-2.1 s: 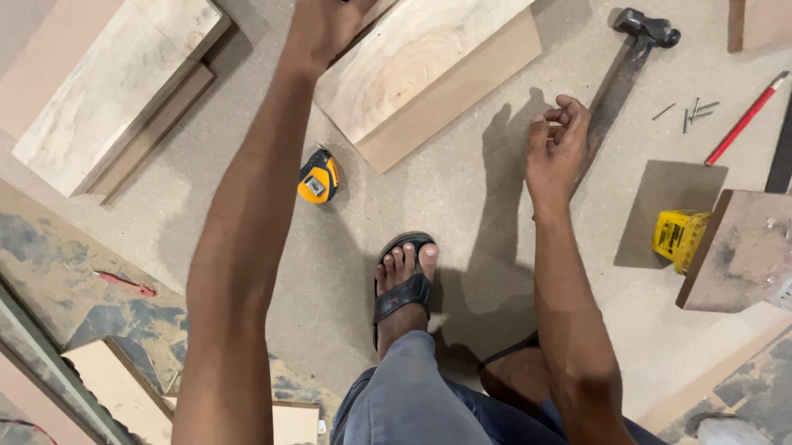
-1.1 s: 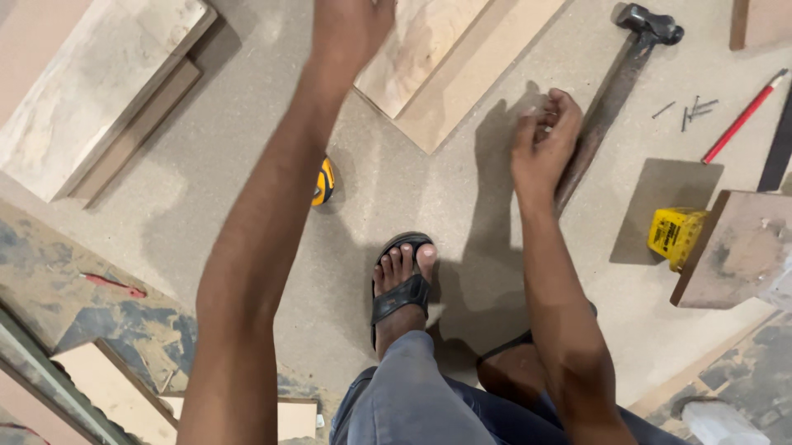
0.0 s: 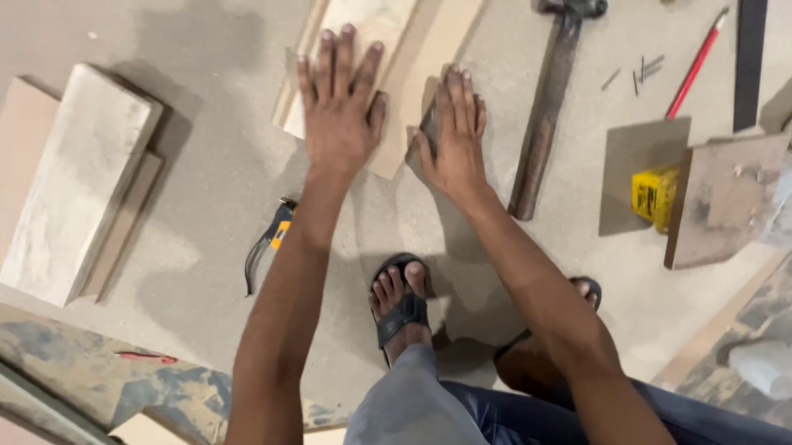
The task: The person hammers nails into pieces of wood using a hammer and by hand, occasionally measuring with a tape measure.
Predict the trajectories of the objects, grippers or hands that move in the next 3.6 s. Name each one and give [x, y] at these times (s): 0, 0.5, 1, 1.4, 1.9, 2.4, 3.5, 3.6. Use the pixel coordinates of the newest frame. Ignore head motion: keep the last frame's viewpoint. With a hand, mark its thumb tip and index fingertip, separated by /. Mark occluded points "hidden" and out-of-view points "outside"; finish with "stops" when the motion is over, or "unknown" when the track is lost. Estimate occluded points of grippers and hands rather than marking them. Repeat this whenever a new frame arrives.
thick pale wood block with round grain: [359, 31] outside stops
flat tan board: [427, 68] [386, 147] [419, 59] [431, 44] stops
bunch of small steel nails: [643, 72] hidden hidden hidden [643, 70] [628, 77] [738, 139] hidden
left hand: [386, 87]/[379, 34] [422, 61]/[452, 27] [431, 58]/[469, 29] [433, 58]/[466, 27] [444, 60]/[476, 25] [447, 52]/[478, 18] [475, 47]/[491, 7] [473, 53]/[488, 12]
right hand: [418, 125]/[445, 77] [530, 142]/[567, 115] [594, 119]/[649, 106] [601, 79]/[634, 60] [607, 95]/[611, 71] [603, 109]/[622, 76] [681, 116]/[689, 109] [638, 106]/[657, 90]

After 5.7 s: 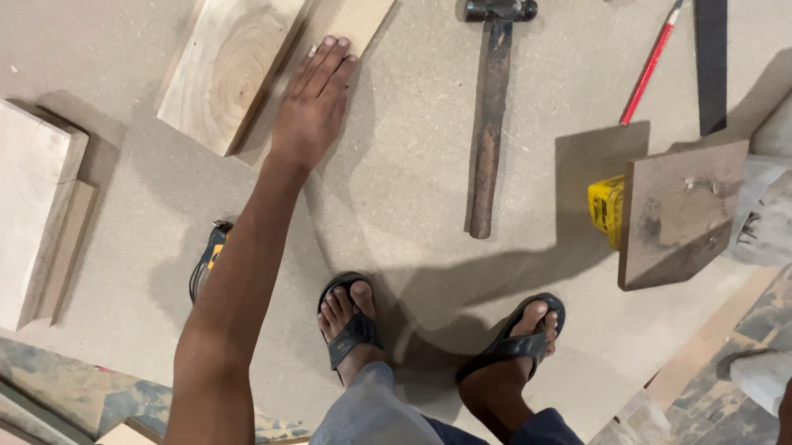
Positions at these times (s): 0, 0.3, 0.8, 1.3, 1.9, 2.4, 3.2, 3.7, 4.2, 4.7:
ball-peen hammer: [493, 111] [493, 111] [493, 111] [493, 111] [490, 110] [490, 110] [467, 72] stops
flat tan board: [316, 62] [316, 62] [316, 62] [316, 62] [320, 88] [315, 56] stops
bunch of small steel nails: hidden hidden [439, 130] [404, 115] stops
small steel nail: hidden hidden hidden hidden hidden [389, 67] hidden hidden hidden [372, 15]
left hand: [340, 86]/[350, 57] [339, 84]/[349, 58] [335, 108]/[346, 81] [343, 116]/[348, 95] [355, 111]/[351, 70] [394, 68]/[394, 58] outside/[323, 17] unknown

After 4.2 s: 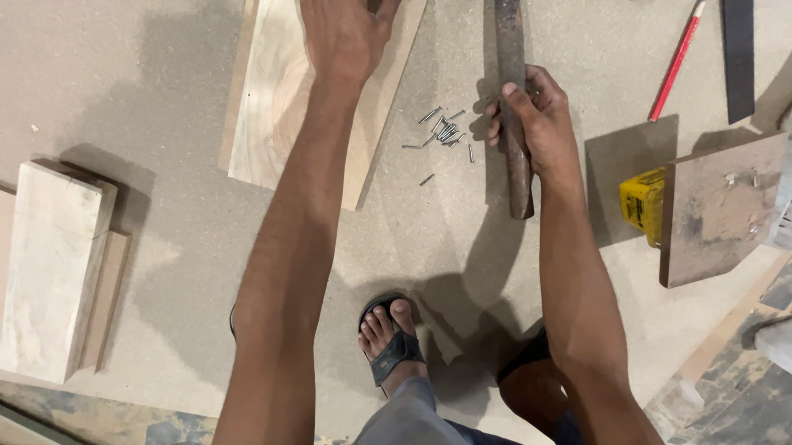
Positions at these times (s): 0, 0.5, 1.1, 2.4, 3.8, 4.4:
ball-peen hammer: [512, 68] [515, 69] [527, 66] [491, 41] [512, 87] [511, 92]
thick pale wood block with round grain: [278, 77] [278, 77] [278, 77] [278, 77] [239, 106] [190, 149]
flat tan board: [374, 93] [374, 93] [374, 93] [374, 93] [294, 136] [266, 160]
small steel nail: hidden [403, 14] hidden outside hidden [330, 76]
left hand: outside outside outside outside [218, 75]/[188, 46] [331, 69]/[323, 61]
right hand: [503, 84]/[503, 71] [503, 83]/[501, 74] [515, 89]/[509, 69] [495, 118]/[511, 105] [503, 98]/[501, 110] [504, 102]/[502, 108]

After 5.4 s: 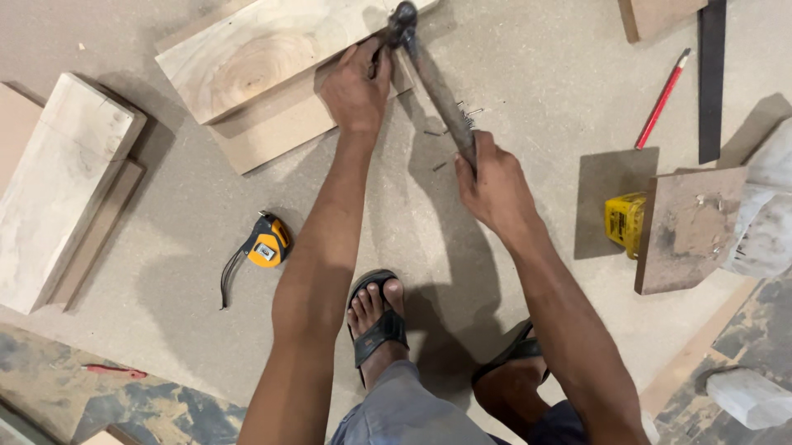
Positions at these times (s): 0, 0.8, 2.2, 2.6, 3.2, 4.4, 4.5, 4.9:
ball-peen hammer: [439, 93] [532, 81] [544, 80] [550, 84] [551, 56] [367, 90] [365, 91] [356, 101]
small steel nail: hidden hidden hidden hidden [433, 81] hidden hidden [292, 69]
left hand: [383, 54]/[375, 42] [368, 64]/[367, 56] unknown
right hand: [457, 155]/[472, 142] [476, 152]/[496, 137] [529, 95]/[526, 106] [535, 89]/[533, 100] [536, 77]/[536, 87] [394, 150]/[401, 126] stops

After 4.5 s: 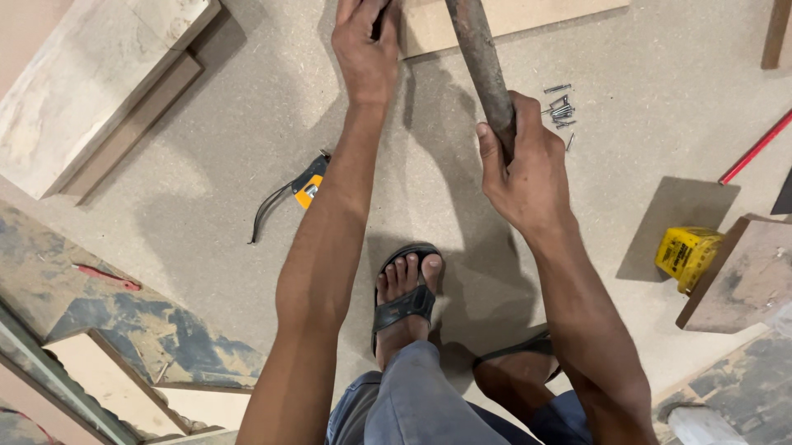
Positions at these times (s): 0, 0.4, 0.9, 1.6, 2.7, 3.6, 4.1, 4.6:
ball-peen hammer: [476, 52] [453, 60] [462, 57] [510, 46] [638, 116] [636, 119] [633, 104] [638, 83]
small steel nail: hidden hidden hidden hidden [551, 113] [504, 47] [471, 2] outside
left hand: [392, 7]/outside [393, 6]/outside [392, 5]/outside [397, 15]/outside [536, 139]/[546, 131] [472, 11]/[454, 35] outside/[463, 15] outside
right hand: [483, 126]/[501, 100] [472, 126]/[490, 104] [473, 121]/[490, 110] [503, 122]/[517, 120] [617, 121]/[608, 133] [616, 120]/[611, 134] [605, 122]/[600, 132] [600, 127]/[598, 130]

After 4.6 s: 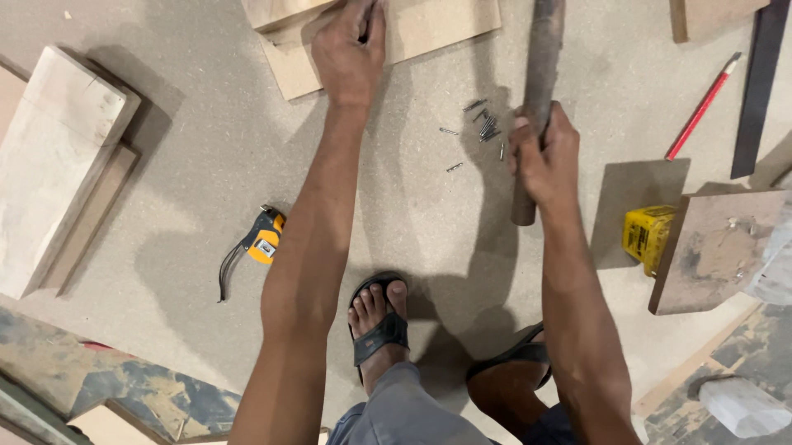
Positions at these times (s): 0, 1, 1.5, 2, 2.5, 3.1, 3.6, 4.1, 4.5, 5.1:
ball-peen hammer: [542, 64] [449, 55] [440, 62] [441, 69] [559, 103] [561, 107] [561, 109] [584, 88] [536, 83] [520, 80]
small steel nail: [369, 12] outside outside stops
small steel nail: hidden hidden hidden hidden hidden [473, 102] [480, 66] [490, 21] [487, 10] [482, 16]
left hand: [376, 7]/outside [378, 2]/outside [366, 89]/[362, 52] [364, 90]/[360, 50] [447, 122]/[452, 115] [488, 141]/[503, 132] [461, 30]/[450, 31] [486, 23]/[486, 10] [480, 23]/[482, 11] [422, 67]/[439, 37]
right hand: [517, 115]/[519, 117] [461, 120]/[476, 107] [449, 134]/[468, 125] [453, 127]/[475, 117] [538, 119]/[537, 130] [542, 119]/[541, 129] [541, 122]/[536, 131] [559, 135]/[571, 133] [537, 141]/[551, 134] [512, 142]/[524, 139]

